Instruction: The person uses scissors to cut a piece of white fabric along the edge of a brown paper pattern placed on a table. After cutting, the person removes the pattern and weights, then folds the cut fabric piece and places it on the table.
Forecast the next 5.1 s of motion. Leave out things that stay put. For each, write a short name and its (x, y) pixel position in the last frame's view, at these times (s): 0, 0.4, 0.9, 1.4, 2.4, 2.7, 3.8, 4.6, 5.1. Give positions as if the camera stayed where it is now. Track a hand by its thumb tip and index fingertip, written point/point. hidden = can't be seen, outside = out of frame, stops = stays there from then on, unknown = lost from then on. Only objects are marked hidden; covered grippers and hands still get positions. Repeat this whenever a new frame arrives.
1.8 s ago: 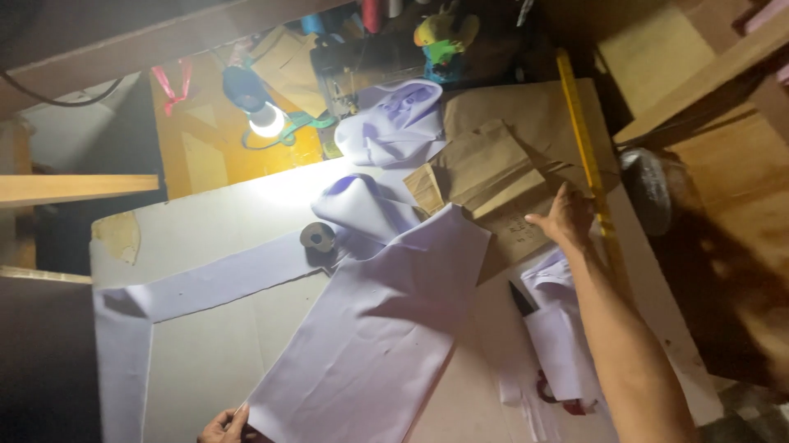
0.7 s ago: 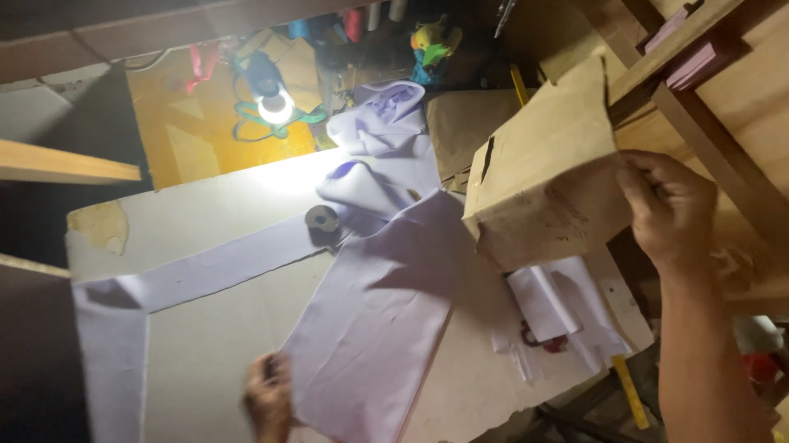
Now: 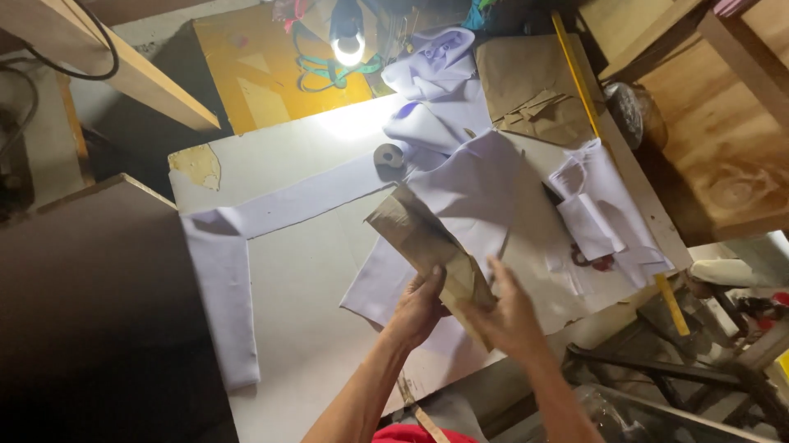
brown paper pattern piece: (432, 252) (404, 250) (413, 274) (409, 274) (522, 276) (662, 237) (482, 278) (446, 230) (448, 223)
left hand: (441, 267)/(449, 262) (399, 284)/(406, 286) (395, 319)/(404, 332) (325, 308)/(341, 303) (541, 393)/(534, 330) (503, 307)/(546, 321) (438, 244)/(436, 232) (401, 185)/(384, 157) (384, 318)/(390, 332)
right hand: (459, 311)/(489, 259) (520, 266)/(507, 257) (458, 308)/(491, 251) (491, 286)/(498, 277) (559, 213)/(561, 208) outside (532, 370)/(520, 376) (447, 343)/(446, 338) (456, 338)/(454, 337)

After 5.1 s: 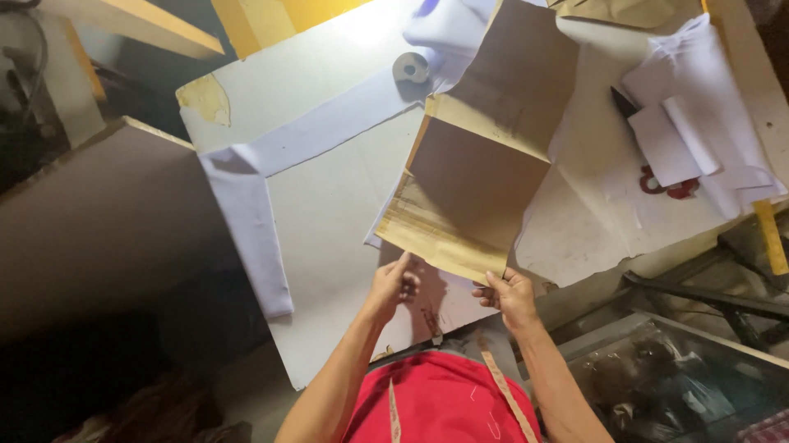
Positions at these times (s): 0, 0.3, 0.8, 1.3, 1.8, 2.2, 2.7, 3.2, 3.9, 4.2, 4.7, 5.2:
left hand: (410, 254)/(418, 266) (391, 234)/(392, 245) (387, 234)/(388, 240) (389, 232)/(391, 238) (392, 233)/(394, 240) (395, 224)/(398, 227) (400, 232)/(397, 237) (399, 242)/(397, 237) (394, 244)/(391, 238) (396, 242)/(395, 237) (393, 241)/(391, 238) (390, 237)/(385, 238)
right hand: (488, 273)/(487, 272) (489, 278)/(491, 276) (492, 272)/(492, 276) (494, 273)/(495, 274) (495, 278)/(496, 279) (495, 274)/(501, 270) (497, 283)/(500, 283) (489, 292)/(497, 284) (492, 294)/(497, 299) stops

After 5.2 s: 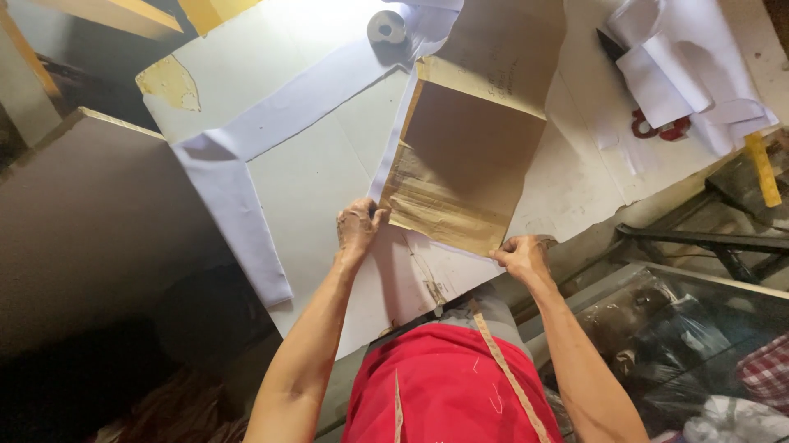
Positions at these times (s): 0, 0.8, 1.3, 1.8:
left hand: (383, 210)/(377, 211) (389, 215)/(407, 212) (406, 206)/(438, 201) (410, 202)/(445, 201)
right hand: (491, 257)/(497, 261) (489, 253)/(505, 252) (497, 251)/(518, 255) (642, 100)/(668, 88)

